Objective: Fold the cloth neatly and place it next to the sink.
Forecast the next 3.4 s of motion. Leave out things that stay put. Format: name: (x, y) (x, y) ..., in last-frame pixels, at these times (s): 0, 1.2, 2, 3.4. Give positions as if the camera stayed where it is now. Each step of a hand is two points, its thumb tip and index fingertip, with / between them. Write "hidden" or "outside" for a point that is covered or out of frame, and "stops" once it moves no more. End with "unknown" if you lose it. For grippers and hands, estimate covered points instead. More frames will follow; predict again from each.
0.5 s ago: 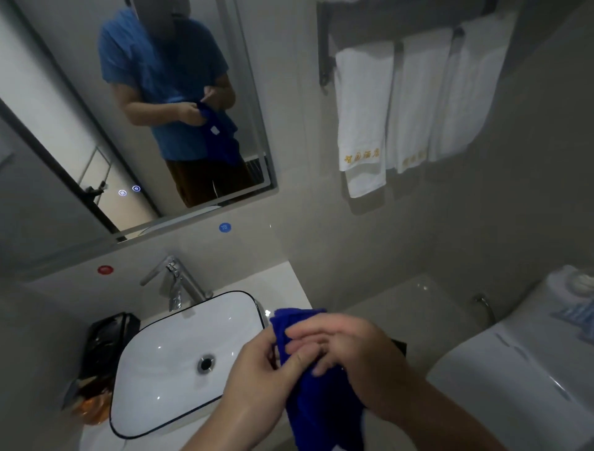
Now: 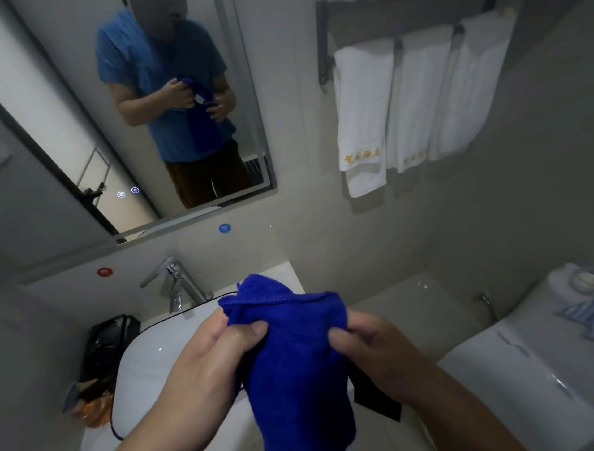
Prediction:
blue cloth: (297, 363) (313, 334) (302, 355) (277, 265)
left hand: (264, 340)/(272, 328) (306, 277)/(294, 276) (255, 315)/(258, 325) (254, 261)/(243, 266)
right hand: (322, 330)/(331, 342) (341, 367)/(338, 356) (324, 293)/(331, 308) (291, 257)/(293, 265)

